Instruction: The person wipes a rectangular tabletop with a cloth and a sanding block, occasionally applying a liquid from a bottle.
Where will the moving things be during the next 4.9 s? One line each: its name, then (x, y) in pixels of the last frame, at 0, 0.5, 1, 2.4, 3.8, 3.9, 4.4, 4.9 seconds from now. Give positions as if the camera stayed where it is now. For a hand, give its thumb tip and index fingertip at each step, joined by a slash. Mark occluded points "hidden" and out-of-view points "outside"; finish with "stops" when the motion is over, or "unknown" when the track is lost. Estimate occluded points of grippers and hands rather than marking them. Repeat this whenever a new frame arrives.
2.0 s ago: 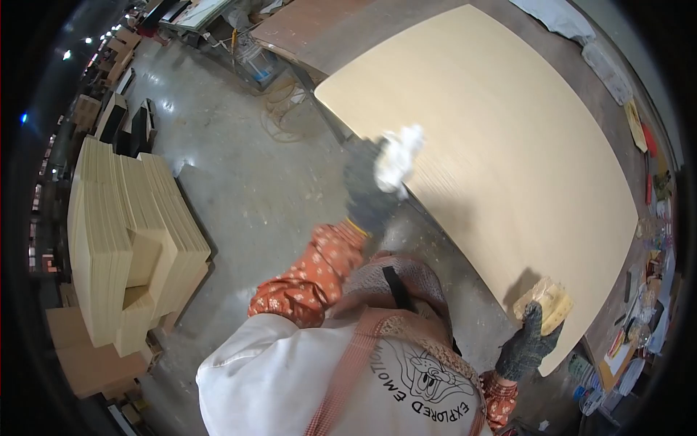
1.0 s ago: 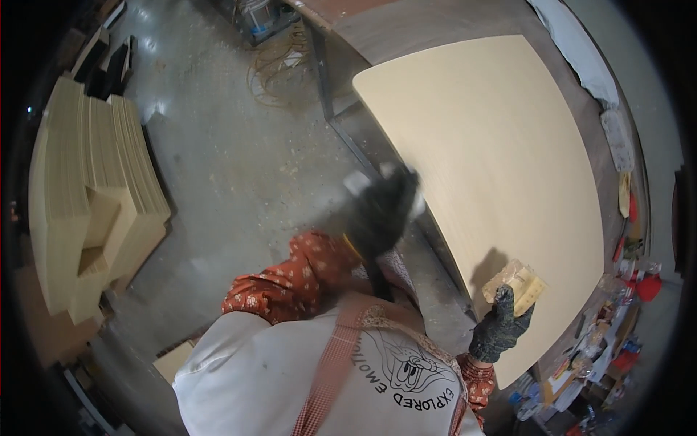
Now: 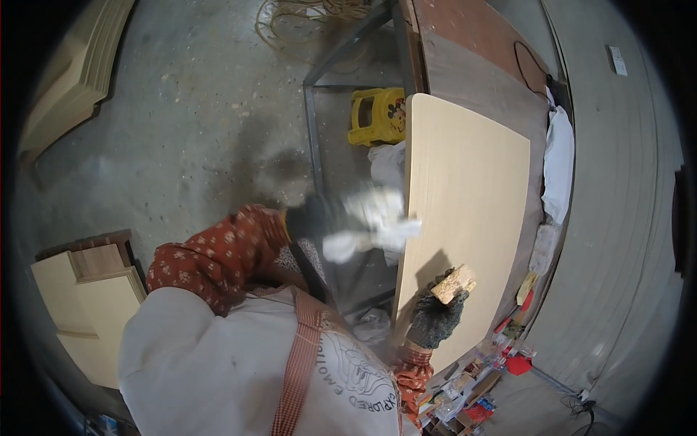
white wiping cloth: (370, 223) (366, 140) (293, 112) (368, 281) (323, 125) (349, 89) (399, 201) (399, 209)
yellow sanding block: (454, 283) (454, 283) (452, 286) (439, 342) (399, 269) (446, 270) (477, 221) (480, 220)
left hand: (382, 224)/(393, 214) (353, 138)/(354, 109) (277, 96)/(286, 90) (309, 249)/(324, 243) (319, 117)/(336, 110) (351, 94)/(356, 79) (413, 219)/(403, 180) (407, 197)/(409, 168)
right hand: (457, 298)/(454, 278) (468, 298)/(461, 273) (465, 298)/(457, 270) (433, 342)/(451, 313) (418, 284)/(413, 248) (462, 281)/(450, 246) (492, 232)/(481, 204) (495, 235)/(485, 205)

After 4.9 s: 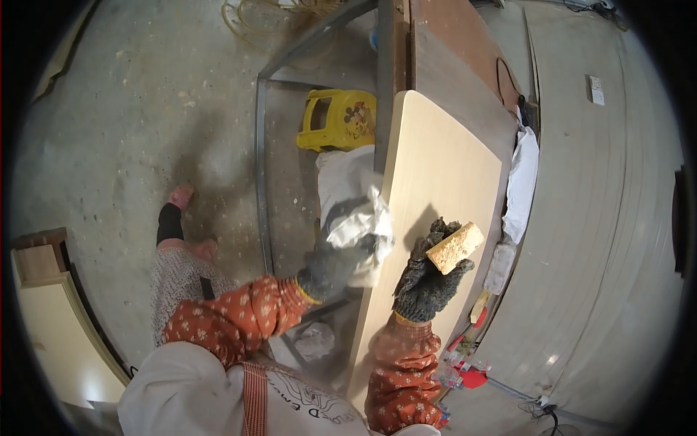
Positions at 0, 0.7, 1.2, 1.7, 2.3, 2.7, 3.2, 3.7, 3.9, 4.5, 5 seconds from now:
white wiping cloth: (362, 234) (380, 140) (385, 124) (370, 213) (381, 283) (383, 184) (359, 128) (370, 52) (453, 62) (463, 140) (408, 114)
yellow sanding block: (455, 247) (455, 249) (455, 250) (458, 244) (451, 235) (442, 224) (430, 227) (424, 248) (422, 261) (415, 268) (425, 263)
left hand: (374, 220)/(379, 181) (361, 164)/(379, 147) (367, 167)/(376, 135) (379, 227)/(381, 198) (382, 297)/(375, 256) (384, 220)/(394, 192) (363, 152)/(355, 110) (374, 65)/(374, 40) (437, 85)/(454, 63) (446, 145)/(462, 149) (380, 108)/(416, 126)
right hand: (472, 267)/(462, 229) (469, 266)/(456, 231) (470, 264)/(458, 227) (470, 262)/(462, 226) (464, 255)/(456, 223) (443, 238)/(447, 216) (427, 236)/(427, 221) (434, 257)/(422, 238) (432, 272)/(420, 253) (420, 275)/(410, 263) (429, 266)/(421, 260)

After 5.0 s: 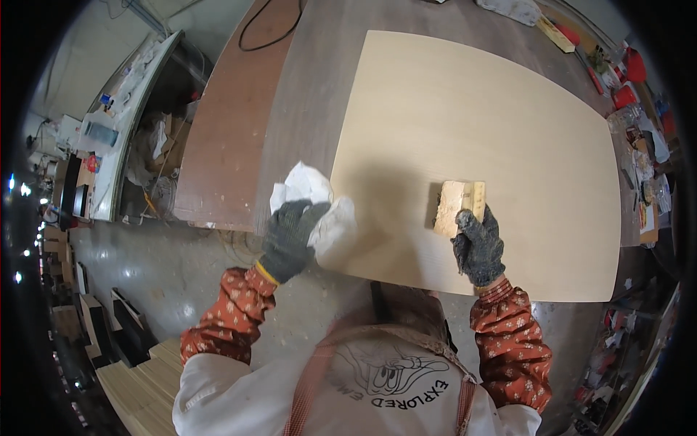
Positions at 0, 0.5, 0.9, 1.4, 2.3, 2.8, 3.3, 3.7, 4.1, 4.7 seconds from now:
white wiping cloth: (314, 205) (358, 41) (351, 111) (353, 255) (580, 296) (556, 276) (585, 284) (550, 293) (594, 280) (535, 252)
yellow sanding block: (460, 208) (466, 200) (458, 195) (557, 308) (625, 361) (644, 264) (657, 176) (647, 129) hidden hidden
left hand: (313, 232)/(323, 201) (364, 50)/(365, 42) (357, 123)/(356, 111) (369, 269)/(361, 251) (563, 292)/(577, 279) (557, 281)/(559, 272) (583, 293)/(586, 286) (554, 299)/(546, 300) (595, 287)/(595, 278) (536, 257)/(529, 260)
right hand: (461, 212)/(459, 204) (461, 205)/(461, 194) (458, 202)/(453, 189) (546, 327)/(553, 309) (624, 370)/(629, 355) (649, 269)/(649, 261) (657, 180)/(660, 169) (650, 142)/(649, 129) (649, 151)/(643, 135) (579, 197)/(581, 175)

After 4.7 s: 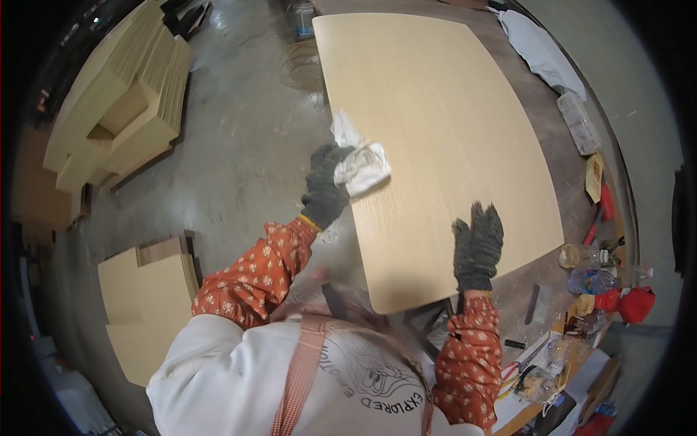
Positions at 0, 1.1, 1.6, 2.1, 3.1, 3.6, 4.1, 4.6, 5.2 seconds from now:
white wiping cloth: (359, 161) (360, 215) (357, 215) (338, 129) (259, 296) (267, 258) (264, 178) (350, 161) (345, 132)
clear bottle of yellowish liquid with white cap: (582, 256) (582, 256) (582, 256) (582, 256) (572, 244) (413, 217) (392, 225) (413, 226) (480, 269)
left hand: (357, 174)/(346, 149) (360, 228)/(341, 195) (359, 219)/(346, 195) (343, 148)/(331, 134) (258, 306)/(258, 288) (267, 270)/(267, 248) (262, 190)/(265, 175) (358, 177)/(354, 158) (342, 158)/(347, 128)
right hand: (457, 225)/(478, 207) (458, 221)/(476, 207) (457, 217)/(476, 203) (455, 213)/(473, 200) (569, 227)/(588, 227) (433, 220)/(424, 184) (421, 237)/(409, 197) (421, 245)/(434, 202) (454, 272)/(497, 243)

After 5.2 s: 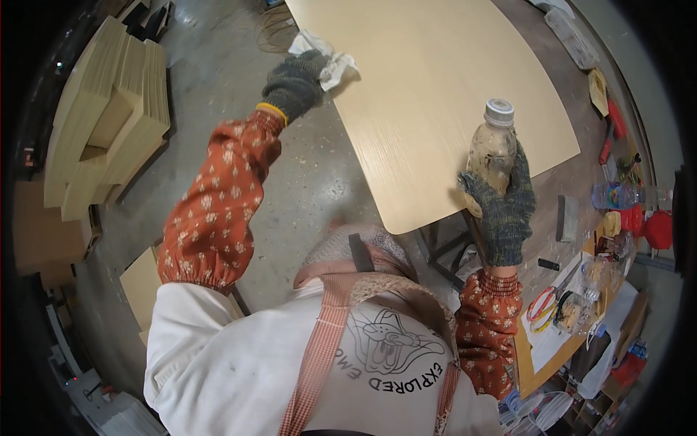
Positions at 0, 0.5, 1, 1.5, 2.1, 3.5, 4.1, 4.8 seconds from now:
white wiping cloth: (326, 61) (312, 96) (262, 103) (362, 118) (353, 115) (464, 245) (437, 261) (400, 236)
clear bottle of yellowish liquid with white cap: (491, 155) (428, 137) (372, 107) (446, 121) (531, 189) (542, 248) (558, 229) (574, 217)
left hand: (328, 87)/(327, 58) (317, 115)/(314, 92) (267, 103)/(257, 94) (355, 145)/(376, 119) (347, 141)/(359, 111) (449, 264)/(446, 244) (428, 279)/(448, 262) (405, 228)/(407, 206)
right hand: (464, 173)/(505, 136) (438, 167)/(452, 119) (401, 128)/(391, 89) (443, 155)/(463, 104) (499, 202)/(540, 175) (519, 256)/(549, 233) (534, 222)/(567, 215) (558, 203)/(577, 209)

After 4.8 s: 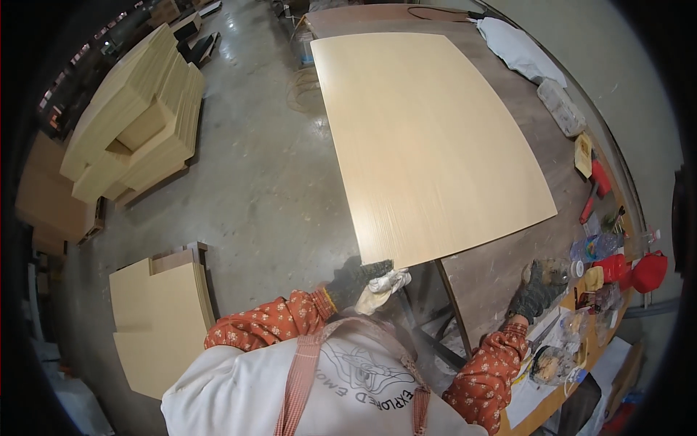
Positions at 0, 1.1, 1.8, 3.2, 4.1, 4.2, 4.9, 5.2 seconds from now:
white wiping cloth: (382, 290) (307, 185) (294, 161) (292, 55) (344, 84) (354, 101) (394, 217) (402, 229)
clear bottle of yellowish liquid with white cap: (550, 272) (532, 247) (346, 176) (406, 137) (401, 167) (399, 186) (339, 339) (381, 345)
left hand: (387, 283)/(392, 264) (282, 169)/(309, 162) (300, 165)/(304, 146) (299, 52)/(298, 46) (343, 97)/(347, 86) (350, 115)/(356, 106) (386, 234)/(402, 230) (392, 249)/(406, 248)
right hand: (535, 261)/(555, 265) (517, 244)/(541, 232) (350, 190)/(343, 148) (382, 135)/(429, 133) (382, 159)/(419, 169) (382, 175)/(418, 191) (344, 321)/(348, 353) (377, 326)/(389, 352)

